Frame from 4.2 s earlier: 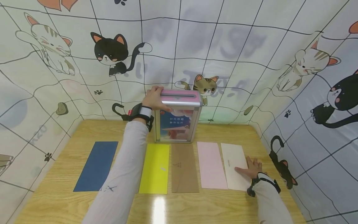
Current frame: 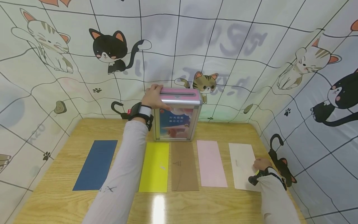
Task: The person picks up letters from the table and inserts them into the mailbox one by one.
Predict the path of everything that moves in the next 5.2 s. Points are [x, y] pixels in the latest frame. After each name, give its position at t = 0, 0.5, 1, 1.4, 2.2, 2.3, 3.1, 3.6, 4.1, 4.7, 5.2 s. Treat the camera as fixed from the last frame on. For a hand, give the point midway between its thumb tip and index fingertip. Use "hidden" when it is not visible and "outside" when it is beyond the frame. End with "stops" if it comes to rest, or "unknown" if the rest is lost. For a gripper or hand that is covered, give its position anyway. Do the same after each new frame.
cream envelope: [245, 166] [247, 161] [246, 150] [245, 142] [236, 136] [233, 135] [222, 133] [215, 133] [208, 134] [200, 136] [199, 138]
right hand: [257, 163] [262, 161] [261, 152] [259, 143] [246, 137] [244, 136] [231, 134] [224, 135] [218, 135] [210, 137] [209, 138]

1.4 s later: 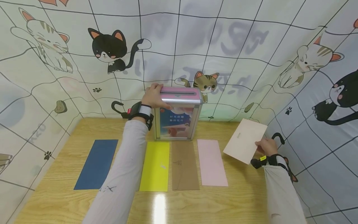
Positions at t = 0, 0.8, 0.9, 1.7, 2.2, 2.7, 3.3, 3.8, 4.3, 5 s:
cream envelope: [246, 141] [237, 135] [234, 135] [222, 132] [215, 133] [209, 133] [201, 135] [199, 137] [197, 139] [188, 144]
right hand: [260, 142] [247, 136] [245, 136] [232, 134] [225, 134] [219, 135] [211, 137] [210, 137] [207, 140] [200, 144]

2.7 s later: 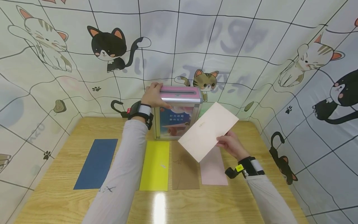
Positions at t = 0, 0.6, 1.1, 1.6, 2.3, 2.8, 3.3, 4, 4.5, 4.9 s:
cream envelope: [209, 132] [201, 134] [199, 136] [197, 138] [188, 143] [182, 146] [178, 145] [180, 141] [180, 138] [181, 134]
right hand: [219, 133] [211, 136] [210, 136] [207, 138] [200, 143] [193, 144] [189, 144] [191, 142] [191, 138] [193, 135]

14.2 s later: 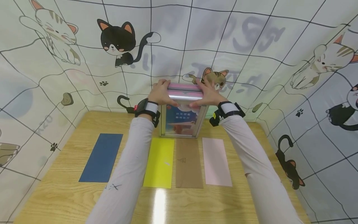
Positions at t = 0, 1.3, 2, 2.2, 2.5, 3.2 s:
left hand: [176, 92] [177, 89] [162, 88] [157, 90] [147, 93] [132, 98]

